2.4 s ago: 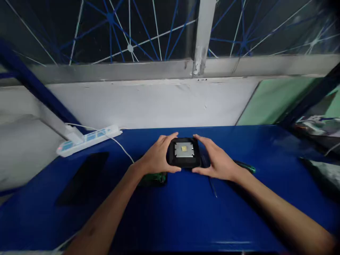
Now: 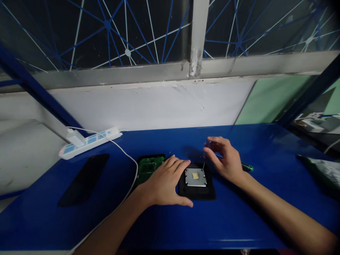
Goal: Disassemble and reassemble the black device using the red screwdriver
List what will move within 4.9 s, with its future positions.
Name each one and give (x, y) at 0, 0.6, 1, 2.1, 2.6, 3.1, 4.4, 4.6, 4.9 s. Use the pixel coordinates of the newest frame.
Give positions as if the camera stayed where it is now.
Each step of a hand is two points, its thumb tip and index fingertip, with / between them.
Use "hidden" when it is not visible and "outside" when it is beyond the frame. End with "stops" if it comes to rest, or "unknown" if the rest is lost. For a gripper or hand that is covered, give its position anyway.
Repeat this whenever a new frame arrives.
right hand: (206, 150)/(208, 140) (207, 150)/(209, 145) (207, 148)/(208, 142) (208, 150)/(205, 143) (206, 152)/(208, 146) (207, 151)/(204, 145) (208, 152)/(206, 145) (207, 153)/(207, 147) (211, 150)/(204, 144)

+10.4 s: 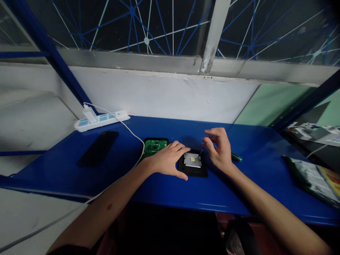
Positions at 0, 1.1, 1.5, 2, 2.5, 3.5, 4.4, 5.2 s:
red screwdriver: (206, 145) (205, 145) (205, 145) (206, 144) (205, 144) (202, 138) (206, 148) (204, 149)
left hand: (188, 182)/(192, 150) (188, 182)/(192, 150) (188, 182)/(192, 151) (188, 182)/(192, 151) (187, 183)/(192, 150) (191, 164)/(191, 148) (189, 175)/(189, 151) (185, 185)/(189, 151)
right hand: (205, 140)/(205, 133) (212, 137)/(206, 129) (207, 139)/(206, 131) (212, 138)/(206, 130) (210, 138)/(206, 126) (209, 135)/(210, 129) (210, 140)/(209, 132) (206, 143)/(205, 136)

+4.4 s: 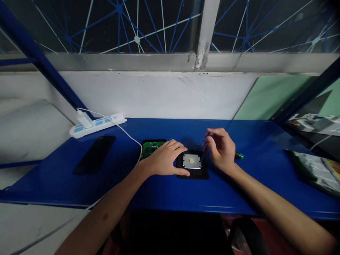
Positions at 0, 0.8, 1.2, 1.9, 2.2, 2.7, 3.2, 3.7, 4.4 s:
left hand: (190, 176)/(188, 151) (186, 187)/(188, 151) stops
right hand: (208, 139)/(207, 131) (205, 142)/(203, 135) (207, 142)/(202, 136) (205, 143)/(205, 140) (205, 143)/(202, 140) (206, 141)/(208, 142) (208, 141)/(206, 143) (203, 146)/(209, 144) (205, 139)/(208, 138)

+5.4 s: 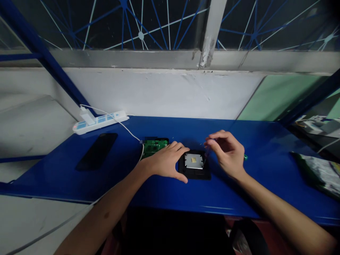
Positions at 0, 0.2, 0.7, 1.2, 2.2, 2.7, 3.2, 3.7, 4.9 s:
right hand: (209, 142)/(210, 138) (217, 139)/(211, 139) (213, 142)/(210, 137) (205, 149)/(208, 147) (217, 145)/(209, 142) (204, 144)/(206, 140) (218, 142)/(211, 138) (221, 141)/(213, 135) (208, 147)/(208, 141)

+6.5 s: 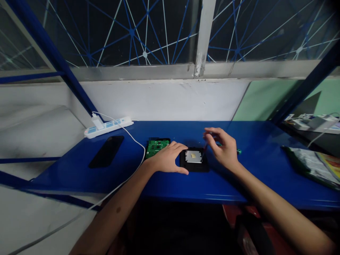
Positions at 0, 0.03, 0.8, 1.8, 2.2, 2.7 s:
red screwdriver: (206, 147) (206, 147) (206, 146) (207, 145) (210, 142) (204, 137)
left hand: (189, 176)/(190, 149) (189, 176)/(189, 149) (189, 176)/(190, 150) (189, 175)/(190, 149) (189, 175)/(190, 149) (188, 153)/(186, 143)

